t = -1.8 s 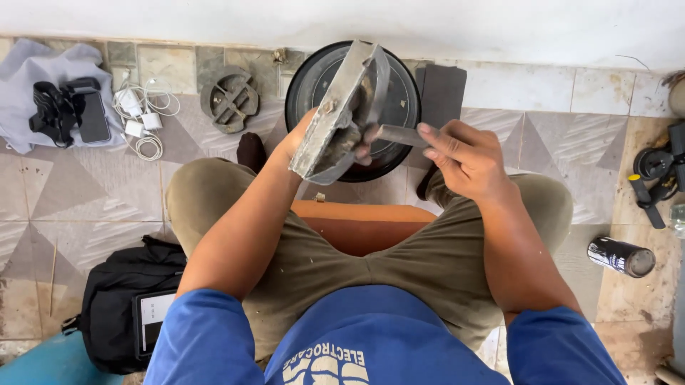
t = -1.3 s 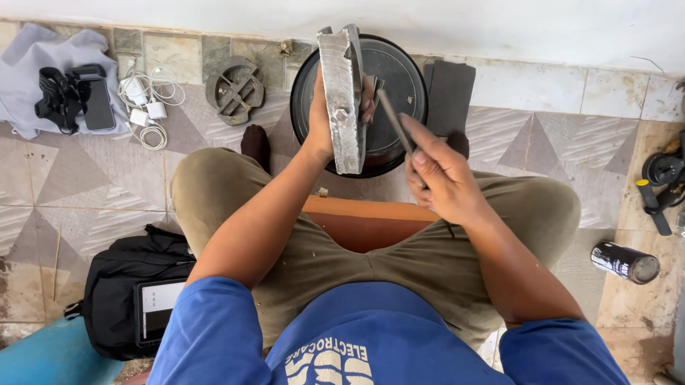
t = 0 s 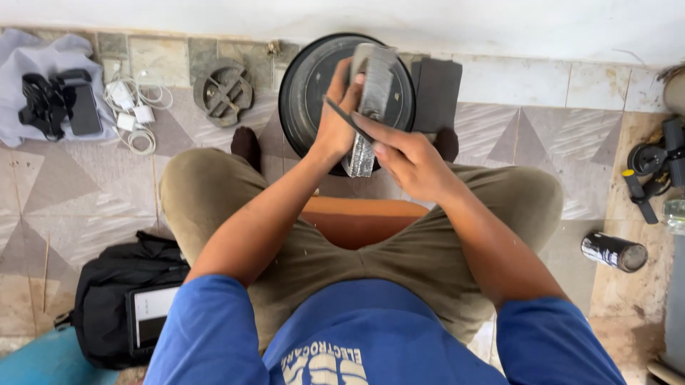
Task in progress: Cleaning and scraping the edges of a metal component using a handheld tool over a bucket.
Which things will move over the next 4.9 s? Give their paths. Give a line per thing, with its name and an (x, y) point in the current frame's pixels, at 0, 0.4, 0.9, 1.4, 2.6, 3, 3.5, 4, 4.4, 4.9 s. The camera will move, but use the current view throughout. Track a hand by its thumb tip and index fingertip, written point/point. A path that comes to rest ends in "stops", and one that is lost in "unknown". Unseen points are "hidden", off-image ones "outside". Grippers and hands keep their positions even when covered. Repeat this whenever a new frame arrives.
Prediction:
gray semicircular metal casting: (369, 109) (356, 102) (366, 109) (373, 108) (377, 113) (374, 113) (391, 118) (353, 108) (362, 113) (358, 104)
flat metal hand file: (358, 127) (411, 144) (383, 146) (393, 145) (379, 164) (401, 155) (378, 166) (408, 147) (435, 146) (418, 141)
left hand: (362, 74)/(370, 63) (348, 74)/(365, 46) (362, 89)/(375, 67) (366, 90)/(378, 76) (361, 106)/(374, 72) (359, 101)/(372, 66) (378, 112)/(388, 84) (337, 91)/(352, 63) (343, 112)/(351, 65) (334, 85)/(343, 56)
right hand: (376, 146)/(357, 117) (418, 163)/(403, 133) (405, 157)/(380, 140) (415, 161)/(395, 141) (403, 169)/(378, 161) (418, 165)/(404, 153) (403, 167)/(378, 162) (432, 158)/(410, 148) (450, 157)/(443, 141) (429, 151)/(426, 141)

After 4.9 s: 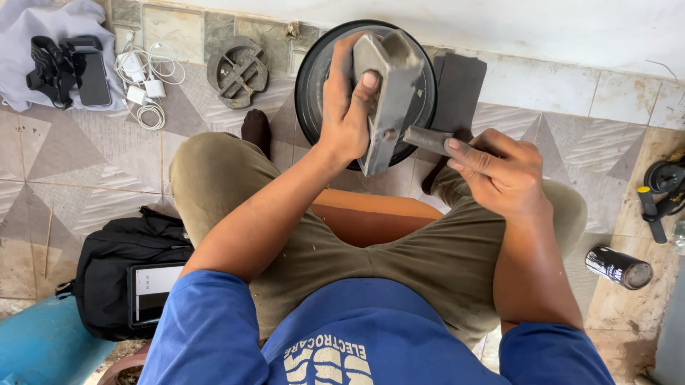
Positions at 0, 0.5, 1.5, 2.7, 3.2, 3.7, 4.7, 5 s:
gray semicircular metal casting: (387, 101) (375, 82) (393, 108) (391, 107) (374, 96) (388, 110) (406, 129) (405, 124)
flat metal hand file: (443, 143) (419, 116) (429, 117) (428, 113) (487, 115) (438, 128) (438, 107) (440, 102)
left hand: (366, 78)/(376, 46) (351, 50)/(360, 34) (391, 68)/(411, 59) (383, 64)/(393, 62) (365, 56)/(359, 33) (385, 68)/(400, 73) (406, 86)/(411, 85) (407, 86)/(411, 83)
right hand: (454, 154)/(453, 145) (432, 132)/(430, 123) (448, 130)/(442, 123) (441, 141)/(430, 116) (493, 141)/(498, 106) (444, 141)/(454, 140) (443, 131)/(426, 104) (448, 120)/(430, 92)

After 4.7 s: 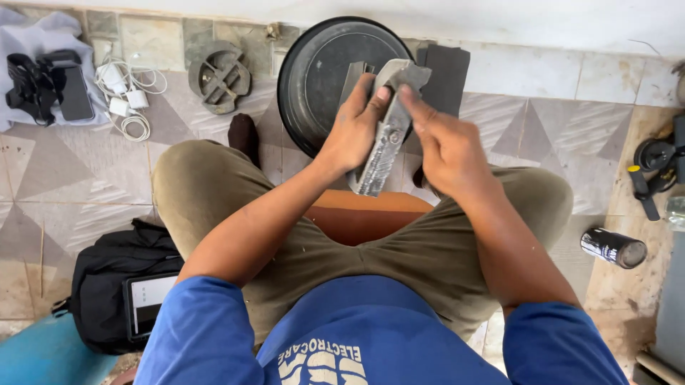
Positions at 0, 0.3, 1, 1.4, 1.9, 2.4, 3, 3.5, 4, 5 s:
gray semicircular metal casting: (386, 128) (385, 123) (380, 118) (376, 111) (372, 110) (343, 92) (339, 79) (379, 102) (319, 72) (330, 82)
flat metal hand file: (415, 105) (416, 100) (411, 123) (404, 112) (397, 121) (373, 105) (368, 154) (372, 114) (370, 134) (361, 112)
left hand: (382, 85)/(389, 84) (383, 85)/(388, 82) (375, 76)/(382, 83) (367, 70)/(372, 83) (364, 67)/(376, 72) (322, 68)/(324, 65) (320, 50)/(357, 81) (357, 67)/(371, 85) (278, 58)/(271, 55) (295, 68)/(293, 60)
right hand: (422, 128)/(403, 102) (426, 117)/(405, 90) (409, 140)/(403, 109) (415, 128)/(399, 100) (414, 141)/(395, 114) (390, 134)/(370, 100) (393, 169)/(363, 145) (394, 138)/(371, 109) (381, 155)/(364, 123) (377, 137)/(358, 104)

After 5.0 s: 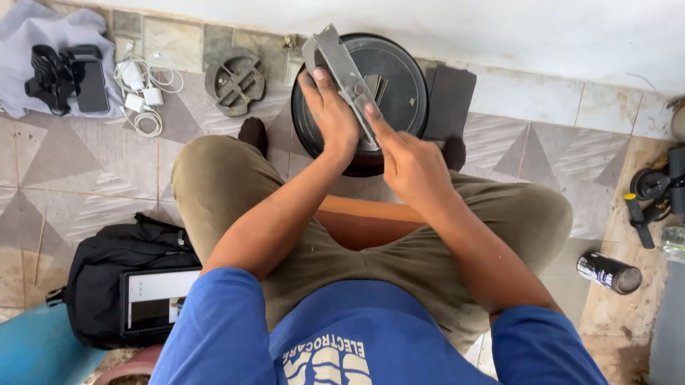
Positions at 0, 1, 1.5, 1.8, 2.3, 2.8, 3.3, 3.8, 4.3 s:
gray semicircular metal casting: (345, 88) (340, 81) (332, 78) (336, 76) (349, 85) (346, 81) (353, 82) (366, 88) (355, 82)
flat metal hand file: (374, 118) (377, 129) (374, 145) (377, 141) (374, 123) (371, 124) (381, 151) (384, 162) (381, 153)
left hand: (313, 72)/(309, 65) (310, 70)/(294, 63) (294, 66)/(284, 59) (305, 65)/(287, 66) (316, 69)/(300, 64) (312, 67)/(323, 66) (331, 57)/(341, 55) (351, 54)/(367, 67) (334, 51)/(345, 57)
right hand: (387, 143)/(372, 110) (379, 152)/(373, 120) (378, 169)/(372, 138) (382, 165)/(368, 135) (378, 147)/(371, 118) (376, 149)/(369, 120) (383, 169)/(375, 142) (385, 180)/(374, 155) (380, 175)/(373, 142)

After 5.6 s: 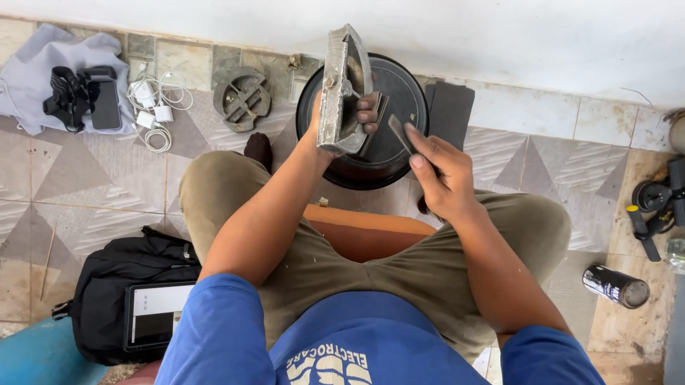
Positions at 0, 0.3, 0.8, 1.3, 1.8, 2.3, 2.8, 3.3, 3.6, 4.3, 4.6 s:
gray semicircular metal casting: (345, 91) (360, 103) (372, 116) (364, 106) (373, 106) (366, 104) (383, 116) (370, 105) (375, 112) (379, 117) (381, 120)
flat metal hand file: (407, 141) (375, 170) (390, 130) (419, 134) (377, 141) (373, 150) (395, 133) (382, 143) (388, 140) stops
left hand: (347, 77)/(371, 79) (361, 90)/(397, 92) (378, 90)/(413, 109) (337, 66)/(394, 75) (333, 72)/(405, 89) (322, 75)/(393, 92) (356, 83)/(404, 93) (328, 76)/(393, 85) (344, 79)/(403, 103) (361, 61)/(408, 104) (369, 68)/(408, 100)
right hand: (416, 157)/(412, 127) (372, 177)/(362, 160) (400, 149)/(389, 124) (427, 145)/(425, 113) (381, 164)/(374, 135) (380, 174)/(370, 143) (396, 157)/(388, 125) (387, 169)/(381, 137) (394, 168)/(388, 138) stops

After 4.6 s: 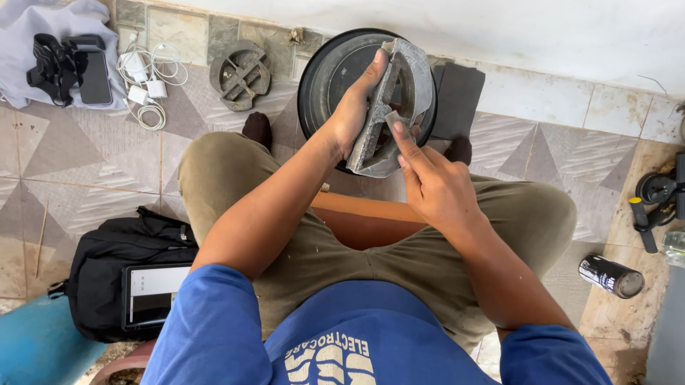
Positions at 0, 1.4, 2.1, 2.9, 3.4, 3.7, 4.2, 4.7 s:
gray semicircular metal casting: (392, 107) (364, 73) (352, 70) (386, 82) (384, 116) (384, 119) (387, 125) (387, 116)
flat metal hand file: (400, 130) (405, 156) (454, 142) (383, 138) (382, 154) (386, 153) (390, 154) (384, 157)
left hand: (381, 49)/(421, 84) (313, 30)/(385, 43) (297, 19)/(352, 27) (389, 60)/(397, 21) (408, 76)/(411, 82) (411, 81)/(402, 83) (414, 85)/(414, 96) (409, 78)/(404, 75)
right hand: (407, 156)/(399, 129) (403, 171)/(404, 137) (450, 141)/(472, 95) (384, 151)/(376, 121) (382, 168)/(368, 148) (385, 168)/(370, 147) (389, 166)/(374, 155) (380, 165)/(366, 154)

